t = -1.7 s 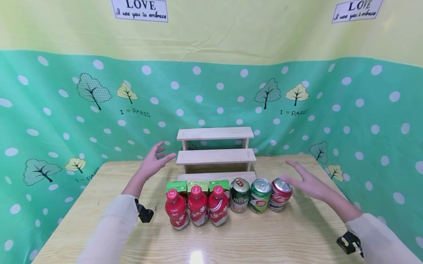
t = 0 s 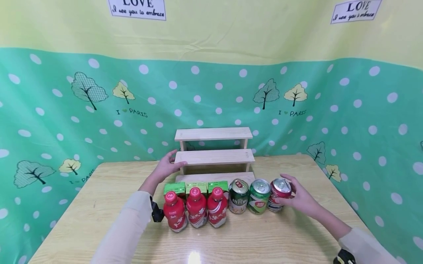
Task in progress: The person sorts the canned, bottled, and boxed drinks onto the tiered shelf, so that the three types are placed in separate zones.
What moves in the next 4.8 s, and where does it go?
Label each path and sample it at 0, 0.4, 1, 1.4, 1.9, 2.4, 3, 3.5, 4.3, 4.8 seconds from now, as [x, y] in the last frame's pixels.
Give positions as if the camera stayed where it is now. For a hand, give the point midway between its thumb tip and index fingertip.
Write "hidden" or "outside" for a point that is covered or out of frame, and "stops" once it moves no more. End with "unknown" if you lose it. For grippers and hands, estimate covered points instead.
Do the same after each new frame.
red cola can: [279, 194] [279, 194] [280, 193] [280, 194] [286, 180] [279, 160] [253, 140] [228, 131] [201, 124] [195, 124]
right hand: [277, 188] [277, 190] [278, 189] [278, 190] [286, 175] [279, 153] [251, 133] [224, 124] [196, 116] [189, 115]

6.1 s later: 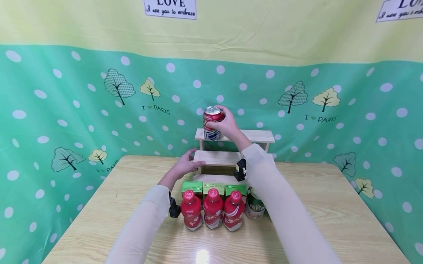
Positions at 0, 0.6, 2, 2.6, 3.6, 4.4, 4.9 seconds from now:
right hand: [209, 113] [213, 112] [239, 121] [251, 138] [273, 173] [286, 195] [283, 202]

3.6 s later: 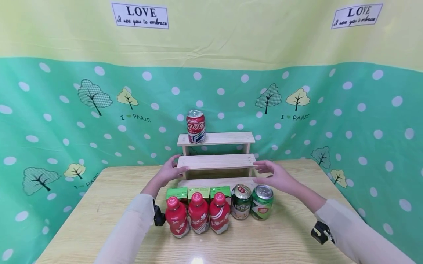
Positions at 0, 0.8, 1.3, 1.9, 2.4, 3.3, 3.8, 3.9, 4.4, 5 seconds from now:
bright green 7-Up can: [262, 202] [262, 202] [262, 202] [262, 202] [261, 201] [268, 194] [271, 184] [271, 182] [265, 171] [259, 156]
right hand: [252, 172] [266, 192] [264, 199] [260, 200] [259, 199] [268, 191] [273, 180] [273, 177] [268, 166] [263, 152]

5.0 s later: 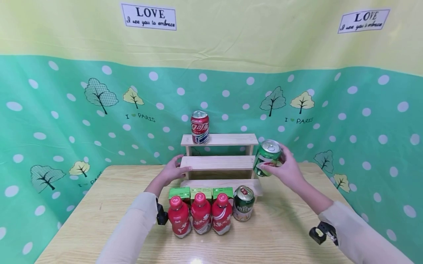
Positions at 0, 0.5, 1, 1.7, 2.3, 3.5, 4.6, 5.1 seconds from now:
bright green 7-Up can: [267, 158] [255, 149] [246, 141] [233, 130] [224, 128] [220, 128] stops
right hand: [267, 154] [255, 144] unknown

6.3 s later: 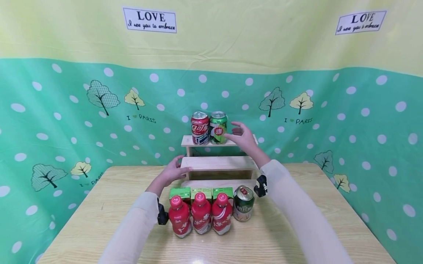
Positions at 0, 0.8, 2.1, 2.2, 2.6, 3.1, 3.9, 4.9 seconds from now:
dark green and white can with gold lid: [243, 203] [243, 203] [243, 203] [243, 203] [243, 203] [244, 203] [245, 205] [267, 199]
right hand: [226, 128] [229, 142] [243, 185] [244, 188] [243, 198] [242, 200] [243, 200] [266, 195]

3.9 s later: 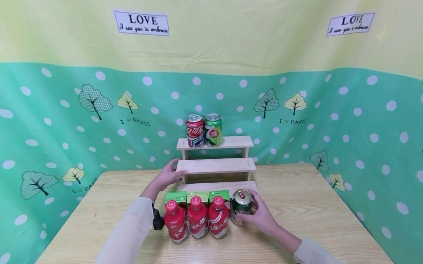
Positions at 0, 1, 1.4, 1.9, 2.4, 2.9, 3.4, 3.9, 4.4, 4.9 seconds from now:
dark green and white can with gold lid: [241, 207] [263, 201] [274, 191] [280, 174] [277, 164] [273, 156] [264, 149] [257, 142] [250, 136] [244, 133]
right hand: [239, 203] [262, 197] [274, 187] [281, 170] [278, 159] [274, 151] [265, 144] [257, 136] [251, 130] [243, 126]

